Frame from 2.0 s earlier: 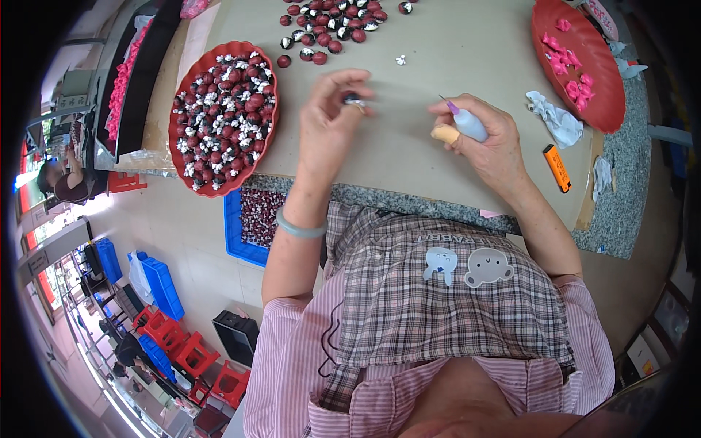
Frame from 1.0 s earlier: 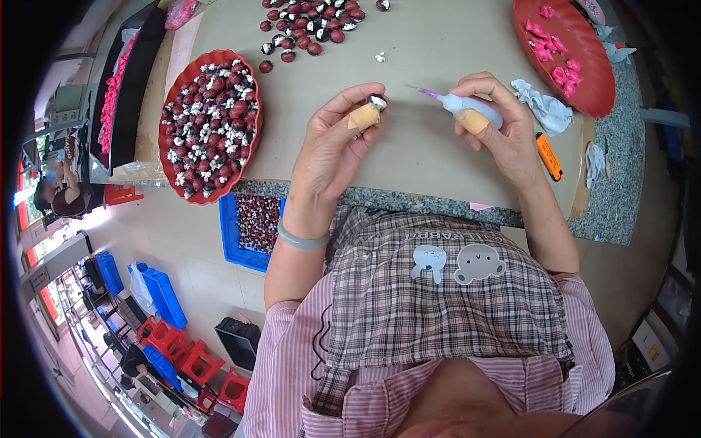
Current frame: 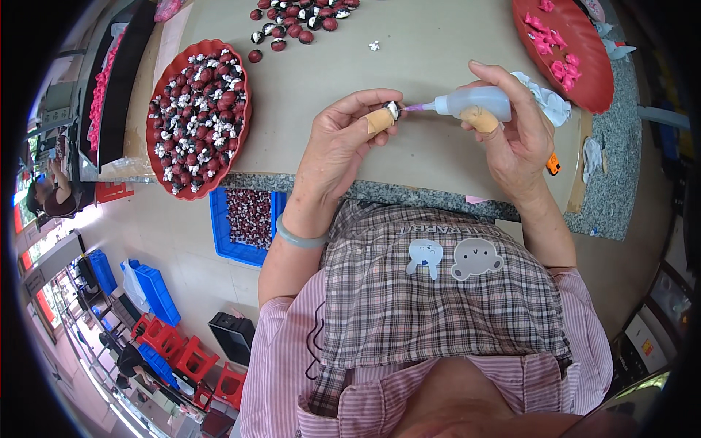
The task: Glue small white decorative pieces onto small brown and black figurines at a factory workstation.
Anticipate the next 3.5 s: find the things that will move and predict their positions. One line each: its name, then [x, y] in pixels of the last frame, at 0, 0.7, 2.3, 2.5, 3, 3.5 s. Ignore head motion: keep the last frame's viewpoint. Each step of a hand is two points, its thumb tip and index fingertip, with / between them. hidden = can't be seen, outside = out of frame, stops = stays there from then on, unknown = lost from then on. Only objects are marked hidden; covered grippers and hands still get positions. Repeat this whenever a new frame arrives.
glue bottle with purple nozzle: [475, 103] [444, 61] [382, 46] [401, 75] [413, 100] [408, 108]
brown and black figurine: [392, 111] [354, 103] [342, 110] [354, 110] [367, 112] [355, 120]
small white decorative piece: [373, 45] [373, 45] [364, 60] [363, 94] [372, 109] [363, 116]
left hand: [388, 113]/[398, 94] [348, 108]/[357, 86] [337, 116]/[344, 95] [353, 120]/[357, 92] [368, 124]/[374, 98] [351, 129]/[359, 108]
right hand: [459, 114]/[471, 68] [437, 74]/[432, 44] [376, 59]/[369, 52] [379, 92]/[372, 87] [384, 111]/[388, 105] [376, 115]/[381, 108]

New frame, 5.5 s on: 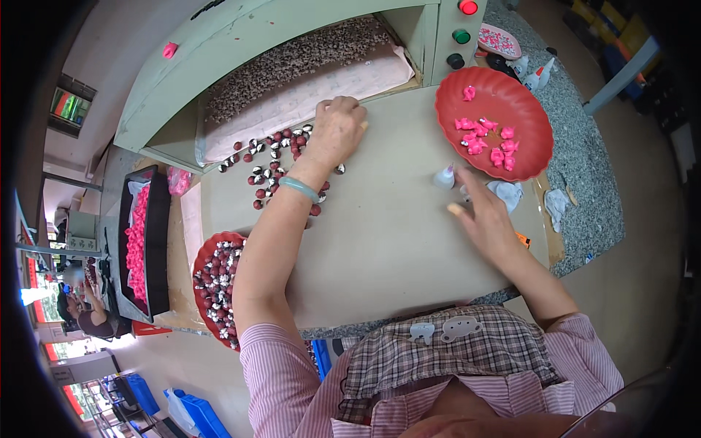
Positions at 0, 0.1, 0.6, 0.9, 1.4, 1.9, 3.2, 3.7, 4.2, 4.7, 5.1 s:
handful of small white pieces: hidden hidden hidden hidden hidden hidden [338, 61] [333, 54] [383, 194] [398, 212] [397, 209]
left hand: [361, 122]/[360, 114] [359, 131]/[358, 123] [320, 112]/[318, 105] [284, 95]/[277, 91] [309, 76]/[280, 68] [307, 76]/[278, 69] [317, 47]/[321, 43] [314, 40]/[317, 35] [358, 166]/[367, 158] [372, 181]/[368, 162] [382, 201]/[377, 163]
right hand: [461, 210]/[462, 169] [468, 229]/[469, 190] [356, 56]/[370, 44] [368, 47]/[388, 39] [344, 27]/[351, 22] [349, 33]/[351, 25] [338, 34]/[336, 40] [345, 27]/[339, 29] [390, 148]/[376, 150] [408, 168]/[400, 169] [401, 196]/[396, 189]

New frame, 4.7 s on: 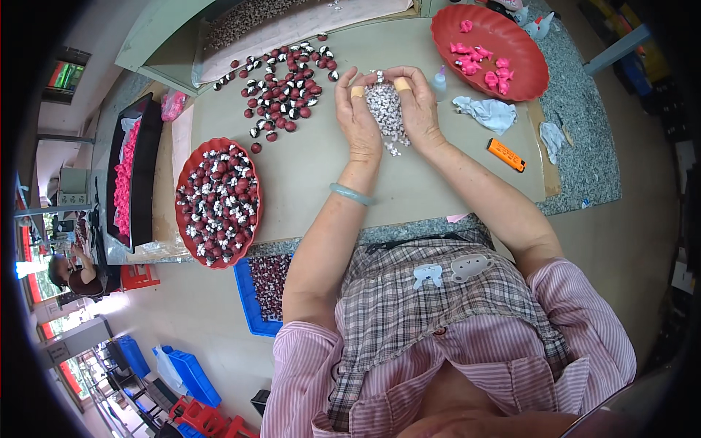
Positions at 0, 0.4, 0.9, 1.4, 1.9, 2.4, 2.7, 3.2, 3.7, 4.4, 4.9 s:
glue bottle with purple nozzle: [438, 84] [438, 84] [438, 84] [438, 84] [440, 88] [440, 91] [439, 95] [438, 95] [434, 98] [434, 111] [433, 144]
brown and black figurine: hidden hidden hidden hidden hidden hidden hidden hidden hidden [362, 150] [376, 176]
left hand: [361, 88]/[359, 71] [371, 110]/[368, 73] [342, 64]/[346, 52] [330, 42]/[329, 35] [313, 50]/[318, 41] [326, 38]/[323, 34] [343, 49]/[334, 44] [311, 57]/[317, 53] [328, 74]/[331, 68] [354, 164]/[361, 135] [370, 182]/[373, 161]
right hand: [399, 78]/[391, 80] [390, 102]/[385, 94] [450, 107]/[451, 81] [436, 107]/[443, 70] [440, 103]/[435, 75] [438, 105]/[436, 78] [437, 108]/[434, 82] [435, 109]/[432, 81] [432, 112]/[428, 88] [439, 116]/[432, 97] [443, 147]/[439, 116]

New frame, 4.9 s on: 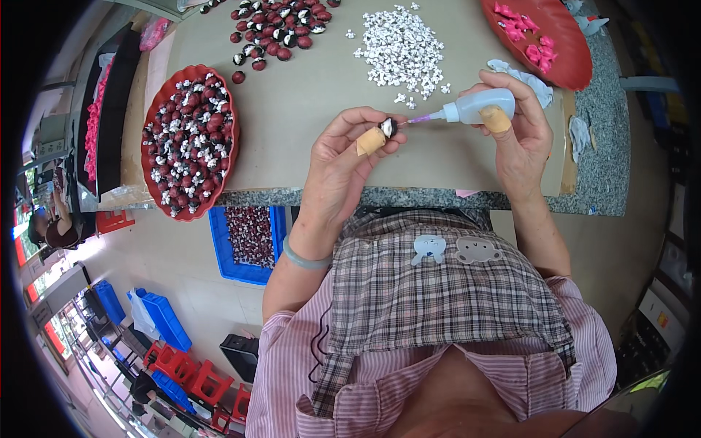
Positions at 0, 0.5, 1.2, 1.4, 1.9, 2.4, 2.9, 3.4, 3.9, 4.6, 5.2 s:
glue bottle with purple nozzle: [482, 106] [483, 128] [476, 131] [475, 132] [472, 102] [434, 106] [427, 112] [435, 137] [432, 145] [451, 122] [464, 114]
brown and black figurine: [388, 128] [393, 133] [397, 136] [399, 137] [357, 125] [322, 128] [343, 134] [381, 143] [393, 151] hidden hidden
small white decorative piece: [411, 103] [411, 103] [411, 103] [411, 103] [411, 103] [411, 103] [401, 115] [398, 142] [398, 150] hidden hidden
left hand: [380, 134]/[387, 108] [390, 139]/[394, 116] [391, 143]/[397, 122] [393, 144]/[398, 123] [348, 133]/[353, 110] [311, 139]/[316, 113] [334, 141]/[337, 116] [374, 149]/[381, 127] [384, 157]/[395, 135] [309, 41]/[306, 26] [311, 43]/[312, 25]
right hand: [485, 113]/[484, 74] [482, 134]/[492, 86] [473, 135]/[480, 92] [470, 138]/[479, 93] [462, 115]/[469, 87] [419, 110]/[427, 94] [406, 119]/[406, 106] [420, 152]/[406, 132] [409, 156]/[410, 140] [420, 135]/[421, 116] [434, 122]/[439, 107]

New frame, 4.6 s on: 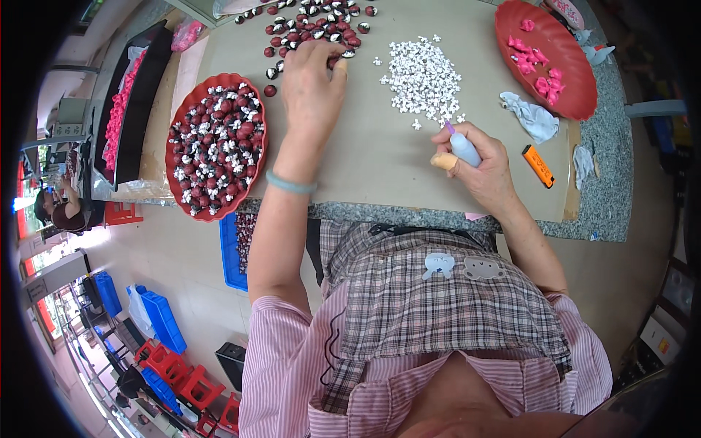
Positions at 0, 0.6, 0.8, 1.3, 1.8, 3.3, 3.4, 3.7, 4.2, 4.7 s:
glue bottle with purple nozzle: [464, 149] [476, 142] [476, 141] [475, 137] [474, 142] [488, 136] [487, 131] [459, 130] [441, 122] [444, 153]
brown and black figurine: hidden hidden hidden [353, 112] [379, 157] [361, 151] [356, 149] [329, 157] [348, 166] [374, 172]
brown and black figurine: hidden hidden hidden [366, 93] [397, 141] [389, 145] [383, 144] [353, 147] [372, 156] [396, 160]
small white decorative piece: [416, 125] [416, 125] [416, 125] [416, 125] [416, 125] [416, 125] [416, 125] [416, 125] [413, 130] [407, 157]
left hand: [341, 65]/[339, 50] [342, 66]/[344, 49] [349, 54]/[351, 43] [352, 96]/[365, 79] [384, 142]/[398, 123] [380, 148]/[389, 134] [372, 146]/[382, 132] [343, 155]/[352, 133] [368, 160]/[376, 141] [393, 170]/[404, 148]
right hand: [436, 159]/[438, 143] [449, 148]/[454, 135] [449, 147]/[454, 133] [463, 141]/[459, 123] [458, 150]/[461, 121] [476, 146]/[483, 110] [479, 142]/[484, 107] [437, 145]/[438, 119] [425, 133]/[420, 128] [417, 162]/[417, 155]

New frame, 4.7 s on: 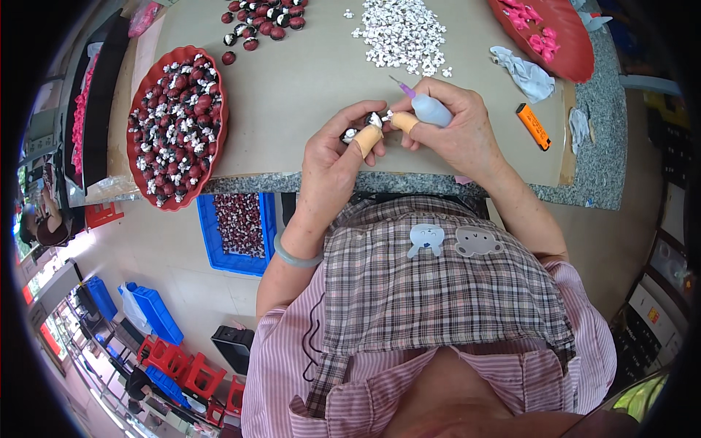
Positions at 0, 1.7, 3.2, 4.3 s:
glue bottle with purple nozzle: [430, 109] [454, 45] [450, 89] [466, 107]
brown and black figurine: hidden hidden [349, 104] [377, 117]
left hand: [371, 132]/[383, 106] [281, 37]/[284, 20] [341, 115]/[350, 84] [369, 122]/[371, 103]
right hand: [400, 121]/[399, 113] [426, 59]/[414, 52] [440, 94]/[428, 67] [466, 109]/[467, 63]

